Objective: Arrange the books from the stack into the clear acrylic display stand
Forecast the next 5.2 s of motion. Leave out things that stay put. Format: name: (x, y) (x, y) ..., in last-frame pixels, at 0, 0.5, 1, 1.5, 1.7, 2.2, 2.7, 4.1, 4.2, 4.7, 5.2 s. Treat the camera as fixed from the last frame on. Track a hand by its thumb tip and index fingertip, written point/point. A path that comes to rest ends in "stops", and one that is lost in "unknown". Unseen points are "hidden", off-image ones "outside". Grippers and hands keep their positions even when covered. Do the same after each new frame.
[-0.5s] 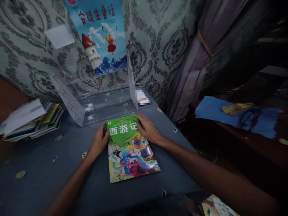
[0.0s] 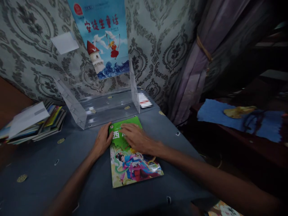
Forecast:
left hand: (112, 132)/(113, 123) (112, 132)/(113, 124) (113, 132)/(117, 127) (132, 125)/(137, 121) (132, 125)/(136, 121) (132, 124)/(136, 121) (132, 125)/(136, 121) (133, 125)/(135, 124) stops
right hand: (126, 136)/(117, 133) (130, 128)/(124, 122) (136, 121)/(129, 118) (135, 119)/(129, 117) (139, 124)/(133, 122) (155, 158)/(147, 153) (158, 169)/(148, 164) (155, 176)/(145, 172) (155, 178)/(145, 173) stops

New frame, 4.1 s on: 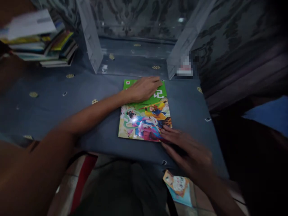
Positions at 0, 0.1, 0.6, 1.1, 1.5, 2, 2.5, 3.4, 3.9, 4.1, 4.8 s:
green Journey to the West book: (145, 109) (145, 109) (145, 109) (145, 109) (145, 109) (145, 111) (144, 114) (154, 107) (150, 116) stops
left hand: (157, 88)/(160, 89) (157, 89)/(158, 89) (157, 88)/(159, 90) (156, 88)/(159, 89) (146, 87)/(150, 85) (128, 97)/(130, 84) (131, 92)/(132, 89) (125, 123)/(142, 115) (118, 132)/(147, 130) (118, 132)/(148, 132) (117, 134)/(146, 132)
right hand: (164, 142)/(158, 136) (163, 144)/(156, 136) (163, 143)/(156, 138) (163, 143)/(157, 138) (168, 137)/(161, 131) (155, 89)/(153, 81) (157, 91)/(159, 78) (186, 135)/(176, 123) (180, 173)/(168, 144) (156, 139)/(146, 118) (154, 103)/(155, 90)

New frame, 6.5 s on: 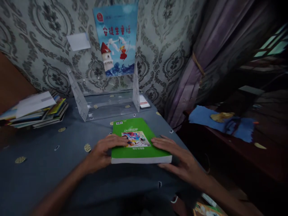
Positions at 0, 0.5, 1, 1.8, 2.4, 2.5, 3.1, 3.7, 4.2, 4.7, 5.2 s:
green Journey to the West book: (135, 137) (129, 107) (126, 111) (129, 115) (127, 120) (127, 118) (129, 117) stops
left hand: (123, 158)/(129, 145) (109, 103)/(113, 103) (107, 101)/(114, 99) (110, 99)/(120, 98) (106, 105)/(116, 101) (108, 106)/(117, 102) (108, 110)/(116, 106) (108, 110)/(118, 107) (109, 110)/(118, 107) (108, 110)/(117, 107) (109, 109)/(116, 106)
right hand: (157, 162)/(153, 143) (144, 97)/(139, 100) (140, 92)/(139, 101) (145, 107)/(139, 107) (143, 110)/(136, 111) (145, 109)/(138, 111) (147, 107)/(140, 109) (147, 107)/(142, 113) (147, 107)/(142, 113) (147, 106)/(143, 113) (149, 107)/(146, 116)

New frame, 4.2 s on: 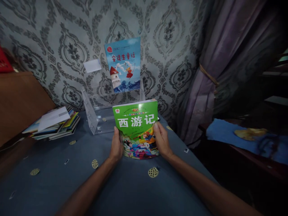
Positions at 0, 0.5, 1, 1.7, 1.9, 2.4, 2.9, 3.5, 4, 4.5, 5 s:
left hand: (117, 125)/(126, 122) (116, 125)/(125, 121) (116, 125)/(124, 121) (126, 131)/(126, 129) (128, 131)/(127, 130) (128, 131)/(128, 130) (127, 130)/(127, 130) stops
right hand: (154, 123)/(150, 128) (155, 123)/(151, 129) (156, 123)/(154, 133) (155, 124)/(150, 133) stops

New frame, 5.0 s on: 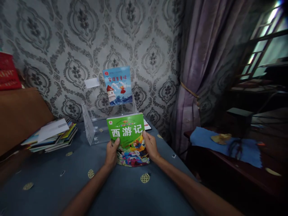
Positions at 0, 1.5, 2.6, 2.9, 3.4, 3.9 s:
left hand: (119, 138)/(121, 138) (122, 139)/(120, 138) (108, 134)/(116, 134) (113, 139)/(113, 136) (115, 142)/(113, 137) (115, 147)/(115, 138)
right hand: (143, 132)/(140, 140) (141, 131)/(139, 138) (136, 137)/(132, 133) (136, 137)/(132, 133) (136, 137)/(132, 135) (137, 136)/(133, 136)

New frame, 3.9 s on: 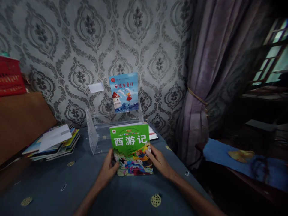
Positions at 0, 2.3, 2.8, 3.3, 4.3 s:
green Journey to the West book: (132, 150) (125, 86) (125, 92) (127, 98) (127, 105)
left hand: (121, 161)/(120, 150) (111, 100)/(110, 92) (114, 100)/(111, 93) (117, 104)/(115, 99) (118, 110)/(116, 107)
right hand: (145, 150)/(140, 149) (138, 88)/(134, 88) unknown

